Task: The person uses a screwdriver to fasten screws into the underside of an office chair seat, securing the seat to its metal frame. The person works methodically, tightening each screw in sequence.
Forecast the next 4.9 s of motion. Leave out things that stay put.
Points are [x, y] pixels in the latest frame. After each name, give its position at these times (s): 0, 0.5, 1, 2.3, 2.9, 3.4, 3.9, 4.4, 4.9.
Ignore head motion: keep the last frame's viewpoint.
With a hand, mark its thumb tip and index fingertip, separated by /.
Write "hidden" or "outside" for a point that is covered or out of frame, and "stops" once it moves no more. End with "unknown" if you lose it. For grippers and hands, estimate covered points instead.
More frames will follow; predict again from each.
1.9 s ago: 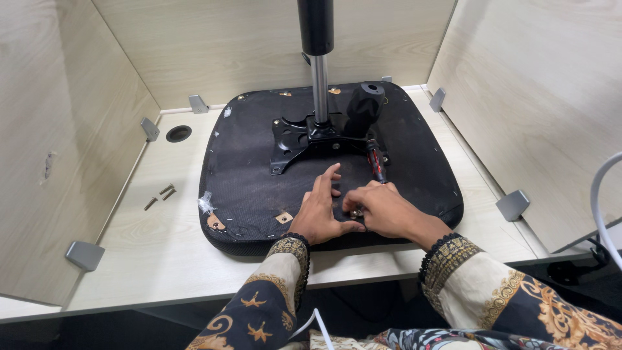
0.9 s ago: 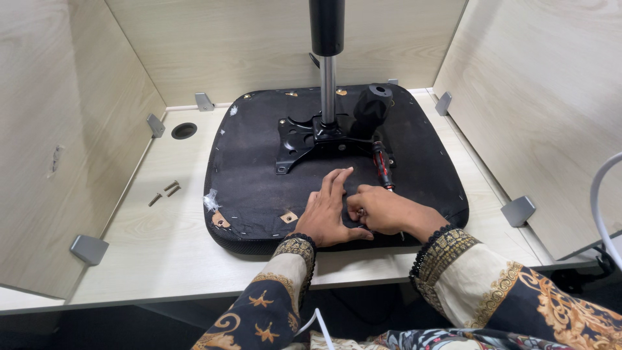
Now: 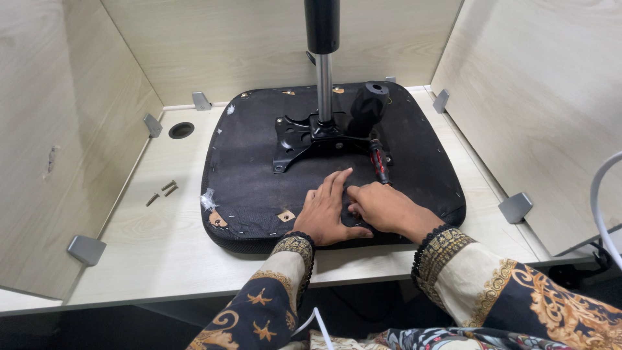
short metal screw: [355, 214] hidden hidden [341, 197] [328, 192] [218, 208] [177, 195] [182, 198] [174, 196]
left hand: [371, 238]/[348, 170] [368, 232]/[351, 171] [360, 225]/[347, 167] [347, 206]/[343, 190] [328, 192]/[331, 186] [216, 207]/[218, 199] [177, 199]/[181, 194] [185, 204]/[185, 193] [206, 180]/[204, 164]
right hand: [350, 209]/[358, 205] [359, 215]/[360, 212] [349, 211]/[362, 209] [343, 198]/[347, 194] [332, 188]/[334, 182] [226, 209]/[224, 201] [179, 197]/[184, 192] [190, 199]/[189, 193] [208, 173]/[206, 168]

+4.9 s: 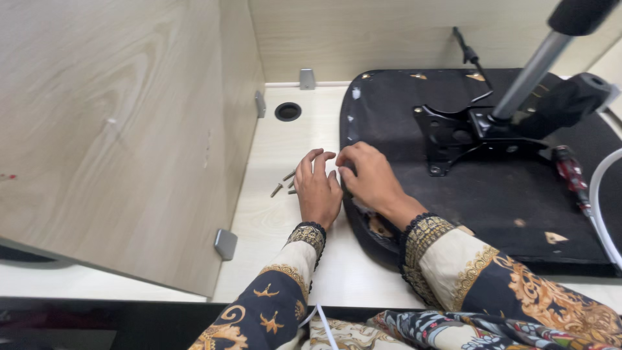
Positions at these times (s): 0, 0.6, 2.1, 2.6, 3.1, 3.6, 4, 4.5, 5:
red and black screwdriver: [580, 192] [572, 173] outside outside outside outside outside stops
left hand: [332, 175]/[332, 156] [438, 183]/[419, 156] [557, 175]/[554, 163] [553, 173]/[537, 168] [558, 171]/[541, 164] [556, 174]/[539, 169] [559, 173]/[539, 170] [551, 176]/[550, 165] [548, 176]/[544, 165]
right hand: [344, 169]/[341, 163] [533, 196]/[574, 178] outside [596, 131]/[611, 109] outside outside outside outside outside

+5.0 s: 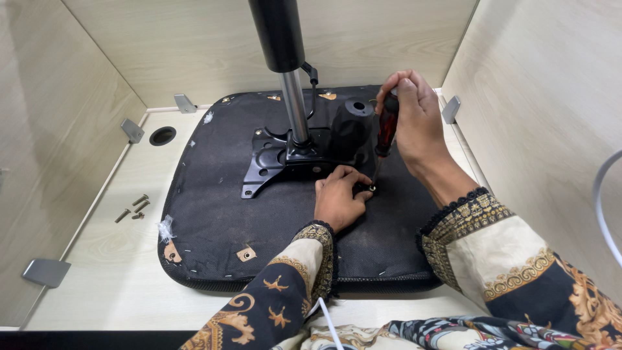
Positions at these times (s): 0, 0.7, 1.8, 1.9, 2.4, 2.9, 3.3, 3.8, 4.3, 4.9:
red and black screwdriver: [386, 134] [393, 138] [386, 142] [384, 140] [437, 136] [386, 174] [215, 217] [127, 234] [146, 227] [95, 241]
left hand: [369, 195]/[369, 184] [368, 195]/[370, 183] [373, 193]/[370, 182] [369, 192]/[370, 182] [369, 191]/[369, 187] [351, 179]/[337, 166] [177, 221]/[183, 214] [107, 264]/[113, 265] [106, 266]/[110, 265] [54, 323]/[55, 304]
right hand: [401, 75]/[382, 88] [398, 82]/[398, 94] [394, 83]/[403, 97] [371, 103]/[396, 108] [464, 115]/[462, 129] [425, 148]/[419, 160] [252, 177]/[259, 186] [154, 217]/[167, 215] [160, 213]/[199, 201] [82, 267]/[91, 278]

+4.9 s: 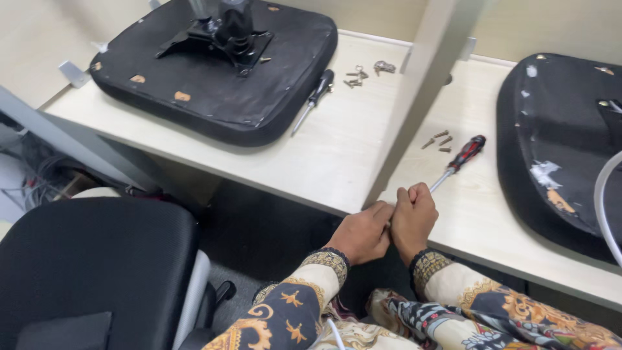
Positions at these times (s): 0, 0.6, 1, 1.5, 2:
black-handled screwdriver: [314, 99] [314, 99] [314, 99] [328, 127] [312, 151]
left hand: [386, 231]/[389, 215] [309, 166]/[303, 138] [325, 164]/[316, 130] [302, 152]/[315, 138] [325, 155]/[339, 186]
right hand: [399, 189]/[405, 202] [325, 161]/[333, 151] [327, 141]/[333, 132] [340, 126]/[339, 134] [348, 121]/[351, 129]

